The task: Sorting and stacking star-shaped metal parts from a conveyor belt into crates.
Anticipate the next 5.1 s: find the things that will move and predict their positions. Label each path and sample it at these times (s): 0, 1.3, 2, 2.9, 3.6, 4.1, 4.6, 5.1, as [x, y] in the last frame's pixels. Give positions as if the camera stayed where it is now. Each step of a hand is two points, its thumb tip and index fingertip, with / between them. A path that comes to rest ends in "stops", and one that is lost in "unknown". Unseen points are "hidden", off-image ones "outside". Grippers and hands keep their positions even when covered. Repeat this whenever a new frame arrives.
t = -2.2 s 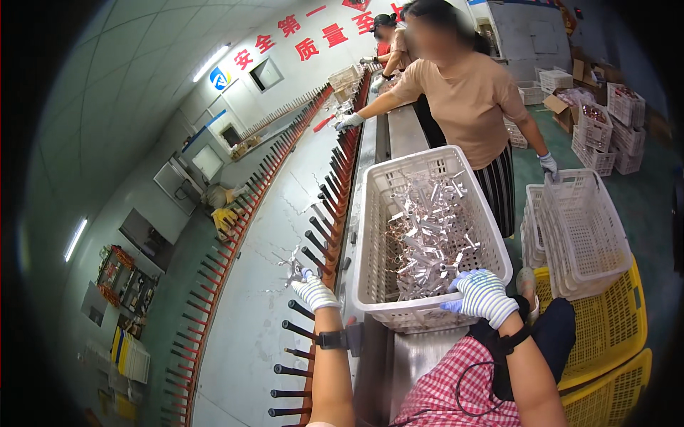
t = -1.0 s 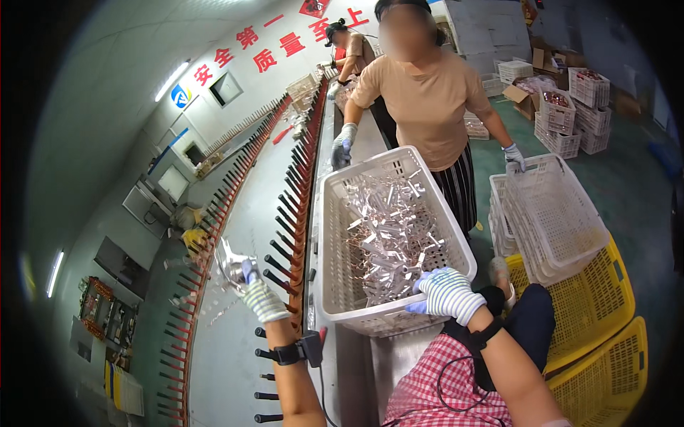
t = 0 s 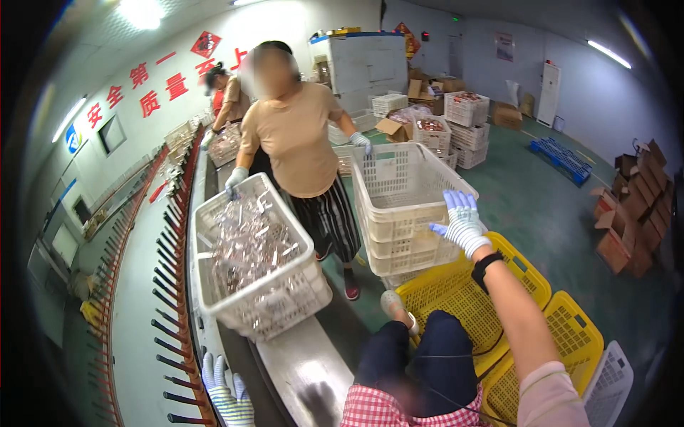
large white perforated crate: [409, 205] [246, 332] [259, 357] [262, 394] [260, 404] stops
bunch of star-shaped metal parts: hidden hidden hidden hidden [152, 410] outside outside outside
left hand: [231, 381]/[218, 364] [258, 404]/[255, 393] [270, 405]/[261, 397] outside outside/[171, 417] outside [165, 426]/[161, 425] outside
right hand: [432, 227]/[445, 194] [280, 339]/[300, 319] [315, 394]/[328, 381] [368, 392]/[373, 385] [395, 374]/[396, 381] [392, 387]/[394, 395] [393, 391]/[394, 399] [387, 393]/[389, 401]

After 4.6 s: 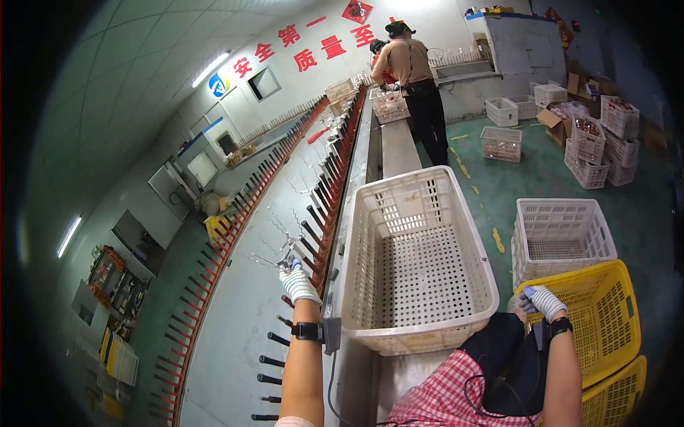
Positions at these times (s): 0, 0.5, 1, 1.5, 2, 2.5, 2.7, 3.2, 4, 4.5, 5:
bunch of star-shaped metal parts: [283, 262] [267, 276] [373, 289] [389, 309] [398, 306] stops
bunch of star-shaped metal parts: hidden hidden hidden [276, 263] [276, 263] [253, 333] [307, 316] [269, 320] [272, 304] [276, 293] [274, 295]
left hand: [298, 259]/[293, 258] [277, 269]/[273, 266] [370, 297]/[366, 288] [378, 301]/[380, 294] [333, 305]/[302, 295] [256, 330]/[251, 326] [302, 319]/[301, 309] [283, 325]/[271, 321] [273, 304]/[266, 304] [278, 285]/[279, 283] [281, 282]/[280, 282]

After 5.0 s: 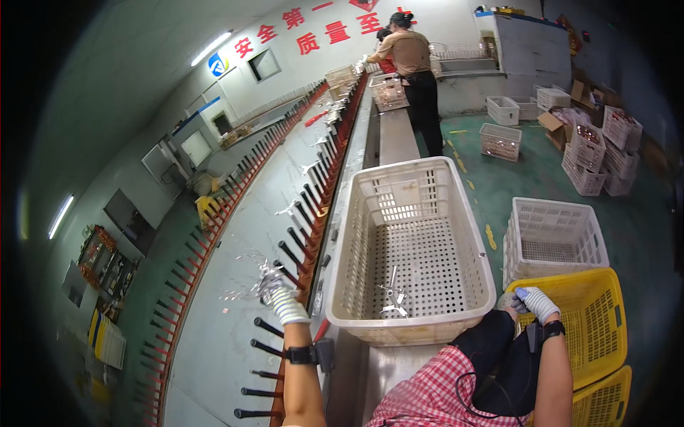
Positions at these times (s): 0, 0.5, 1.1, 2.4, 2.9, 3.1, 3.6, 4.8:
bunch of star-shaped metal parts: [267, 283] [232, 300] [401, 278] hidden hidden hidden hidden hidden
bunch of star-shaped metal parts: hidden hidden [253, 287] [244, 299] [269, 273] [258, 276] [401, 265] hidden
left hand: [275, 270]/[273, 270] [271, 287]/[265, 272] [312, 295]/[280, 287] [247, 291]/[238, 281] [271, 266]/[270, 264] [258, 269]/[257, 264] [331, 254]/[306, 240] [275, 252]/[264, 248]

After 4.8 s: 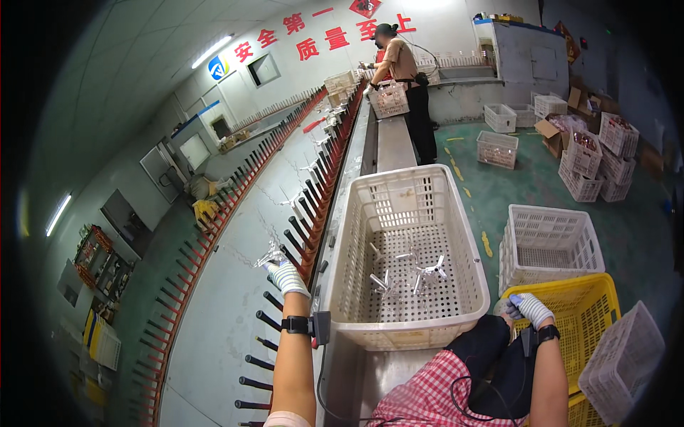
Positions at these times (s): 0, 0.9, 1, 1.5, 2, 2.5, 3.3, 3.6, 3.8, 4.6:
bunch of star-shaped metal parts: [270, 256] [264, 261] [257, 264] [333, 270] [422, 273] [422, 273] hidden hidden hidden hidden
bunch of star-shaped metal parts: hidden hidden hidden hidden hidden hidden [186, 381] [186, 381] [190, 417] [189, 397]
left hand: [272, 259]/[261, 255] [274, 257]/[274, 256] [267, 256]/[268, 255] [271, 263]/[272, 257] [348, 287]/[340, 267] [365, 298]/[357, 308] [304, 337]/[267, 330] [280, 404]/[249, 399] [244, 415]/[232, 413] [230, 386]/[228, 380]

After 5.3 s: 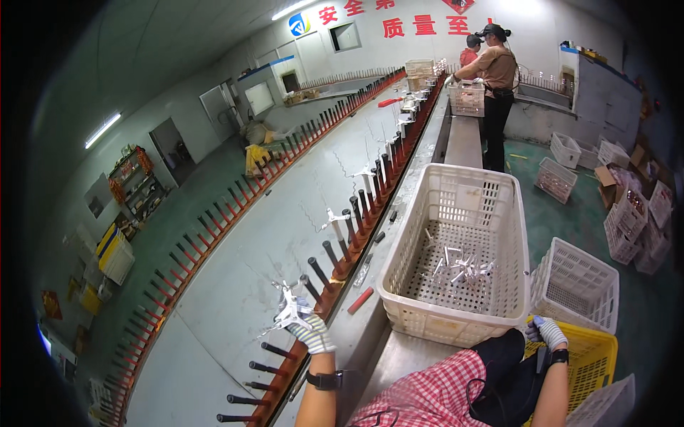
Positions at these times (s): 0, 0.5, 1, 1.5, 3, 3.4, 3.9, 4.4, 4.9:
bunch of star-shaped metal parts: [290, 310] [311, 279] [299, 290] hidden hidden hidden hidden hidden hidden
bunch of star-shaped metal parts: hidden hidden hidden [318, 250] [319, 255] [320, 261] [336, 242] hidden hidden
bunch of star-shaped metal parts: hidden hidden hidden hidden hidden hidden hidden [331, 230] [300, 266]
left hand: [291, 302]/[284, 294] [307, 281]/[304, 273] [295, 296]/[286, 289] [406, 274]/[376, 249] [316, 254]/[314, 245] [322, 250]/[315, 239] [354, 241]/[342, 223] [408, 276]/[381, 248] [306, 270]/[307, 268]

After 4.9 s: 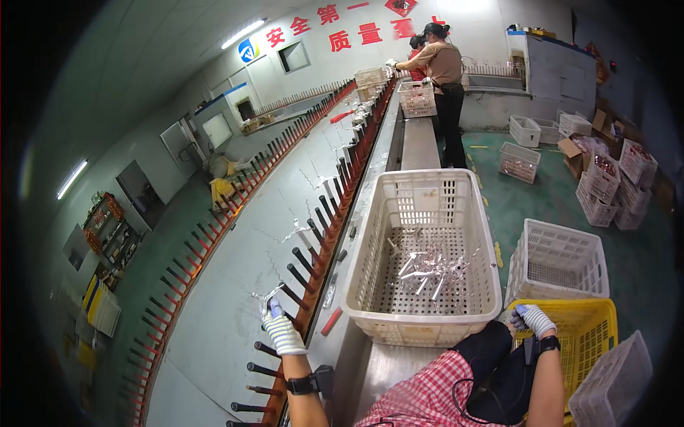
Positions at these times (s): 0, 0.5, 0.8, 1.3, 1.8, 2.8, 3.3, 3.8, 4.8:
bunch of star-shaped metal parts: [266, 299] [282, 270] [276, 283] [293, 269] [289, 268] [402, 237] [391, 256] hidden hidden
bunch of star-shaped metal parts: hidden hidden hidden hidden hidden [270, 277] [270, 277] [225, 368] [227, 363]
left hand: [273, 301]/[274, 299] [292, 275]/[285, 268] [282, 280]/[276, 276] [303, 261]/[297, 256] [284, 270]/[282, 260] [355, 321]/[358, 309] [280, 358]/[259, 346] [246, 368]/[239, 360] [245, 357]/[235, 346]
right hand: [519, 306]/[515, 317] [516, 306]/[513, 316] [519, 305]/[516, 316] [519, 307]/[516, 317] [523, 298]/[519, 308] [414, 241]/[414, 233] [410, 271]/[409, 268] [438, 268]/[434, 249] [489, 330]/[487, 332]

